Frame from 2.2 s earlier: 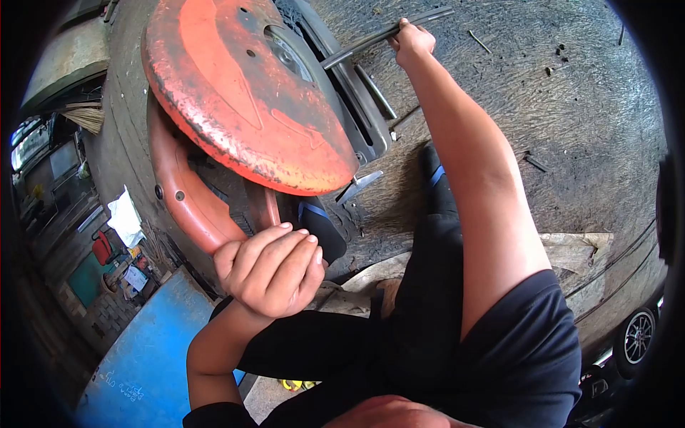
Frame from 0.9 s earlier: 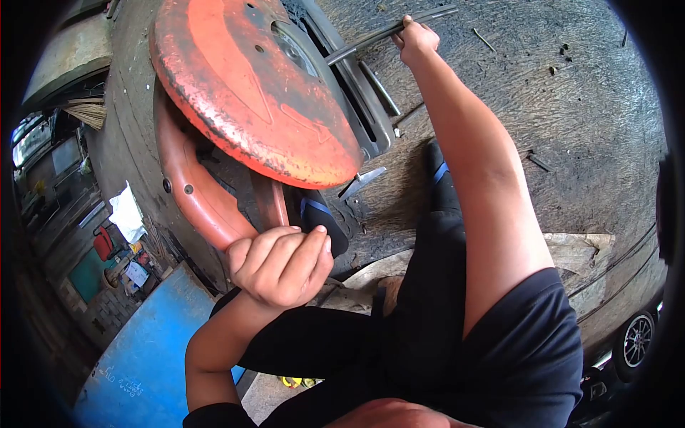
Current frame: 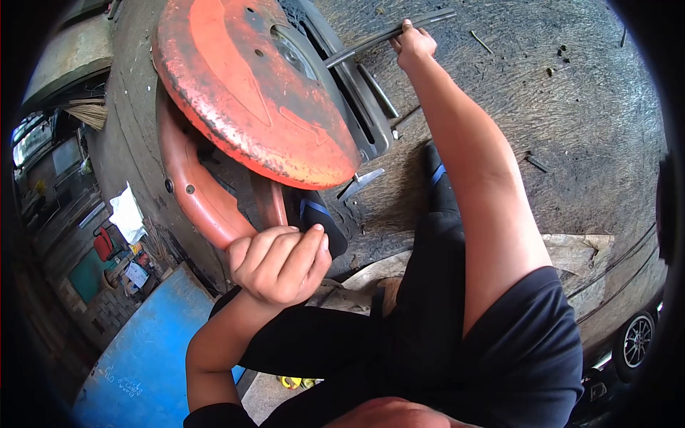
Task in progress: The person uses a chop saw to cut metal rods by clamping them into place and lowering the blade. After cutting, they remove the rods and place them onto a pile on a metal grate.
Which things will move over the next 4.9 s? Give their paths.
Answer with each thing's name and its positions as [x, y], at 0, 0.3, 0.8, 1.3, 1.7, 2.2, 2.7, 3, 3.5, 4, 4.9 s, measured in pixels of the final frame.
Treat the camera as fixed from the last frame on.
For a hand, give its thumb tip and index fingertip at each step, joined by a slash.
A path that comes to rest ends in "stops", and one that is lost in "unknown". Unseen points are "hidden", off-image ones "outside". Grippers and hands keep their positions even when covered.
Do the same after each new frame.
red chop saw head with handle: [246, 109] [247, 109] [222, 157] [186, 181] [183, 182] [183, 178] [179, 179] [182, 174] [192, 176] [220, 190] [193, 176]
thin metal rod: [390, 36] [419, 40] [428, 80] stops
left hand: [319, 238]/[316, 229] [318, 238]/[315, 229] [314, 243]/[310, 243] [313, 249]/[303, 249] [304, 250]/[299, 248] [309, 248]/[301, 246] [312, 249]/[298, 254] [310, 245]/[298, 251] [312, 241]/[299, 247] [315, 238]/[300, 240] [303, 237]/[296, 240]
right hand: [405, 20]/[413, 27] [435, 25]/[431, 31] [431, 77]/[435, 75] [360, 180]/[365, 150] [355, 191]/[360, 175] [360, 182]/[353, 174] [349, 183]/[367, 173] [361, 176]/[372, 169] [356, 185]/[373, 171] [344, 186]/[363, 172] [373, 158]/[381, 153]

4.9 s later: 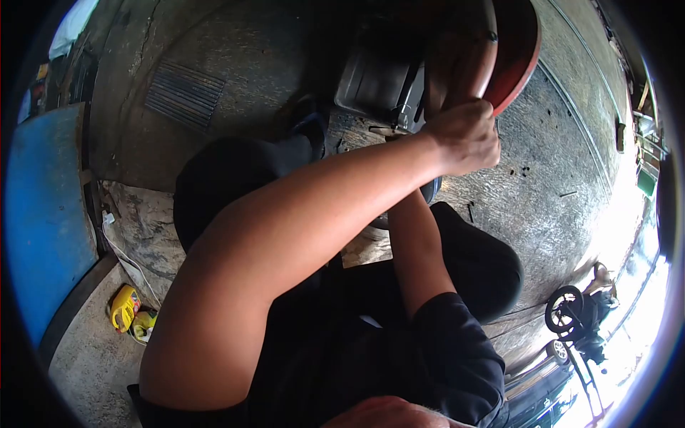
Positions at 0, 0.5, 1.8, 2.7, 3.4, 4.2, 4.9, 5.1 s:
red chop saw head with handle: [487, 51] [488, 63] [488, 63] [495, 53] [503, 29] [503, 38] [497, 45] [493, 49]
left hand: [474, 140]/[465, 138] [417, 202]/[411, 201] [394, 132]/[379, 135] [507, 47]/[473, 54] [524, 5]/outside [519, 7]/outside [502, 54]/[488, 43] [496, 61]/[478, 51]
right hand: [406, 131]/[405, 132] [406, 137]/[405, 138] [408, 139]/[410, 138] [569, 82]/[567, 80] [553, 24]/[556, 12] [560, 35]/[570, 28] [536, 64]/[556, 50] [530, 69]/[552, 57]

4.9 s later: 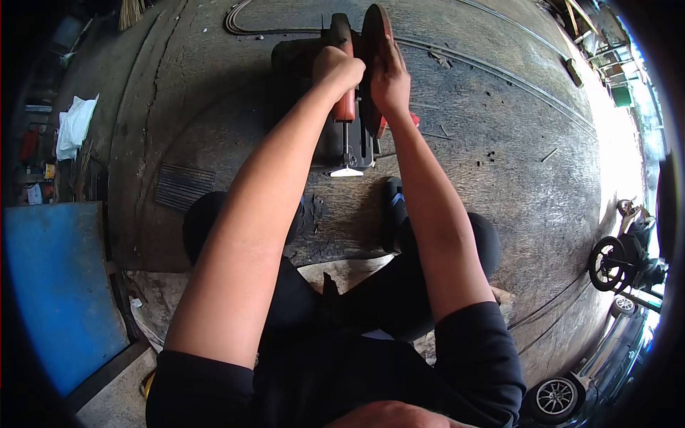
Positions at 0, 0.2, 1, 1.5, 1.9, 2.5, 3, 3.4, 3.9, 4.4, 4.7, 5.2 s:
left hand: [354, 68]/[347, 68] [356, 75]/[345, 77] [355, 86]/[341, 81] [353, 89]/[340, 84] stops
right hand: [380, 57]/[388, 36] [379, 64]/[388, 43] [379, 75]/[387, 55] [379, 78]/[387, 60] stops

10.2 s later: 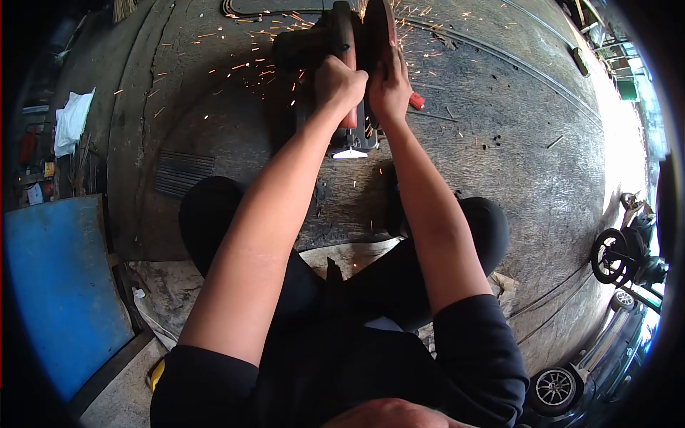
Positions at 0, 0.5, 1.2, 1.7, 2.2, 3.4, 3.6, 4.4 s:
red chop saw head with handle: [361, 58] [362, 58] [361, 58] [360, 58] [361, 58] [361, 59] [361, 59] [363, 42]
left hand: [359, 75]/[342, 72] [359, 74]/[341, 71] [359, 76]/[342, 72] [359, 77]/[342, 73] [359, 76]/[341, 72] [359, 78]/[341, 74] [360, 78]/[342, 74] [364, 51]/[328, 14]

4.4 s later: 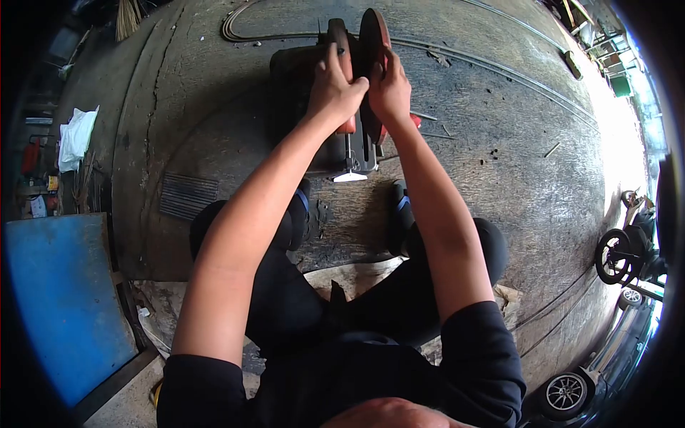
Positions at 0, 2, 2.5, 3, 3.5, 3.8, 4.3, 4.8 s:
red chop saw head with handle: [358, 70] [371, 67] [373, 72] [370, 75] stops
left hand: [359, 79]/[323, 43] [356, 49]/[353, 27] [358, 53]/[355, 29] [355, 55]/[353, 30] stops
right hand: [378, 65]/[387, 46] [311, 210]/[308, 208] [341, 184]/[351, 179] [342, 187]/[343, 184] [326, 193]/[330, 186] [354, 181]/[351, 178] [311, 204]/[307, 210] [359, 179]/[354, 182]

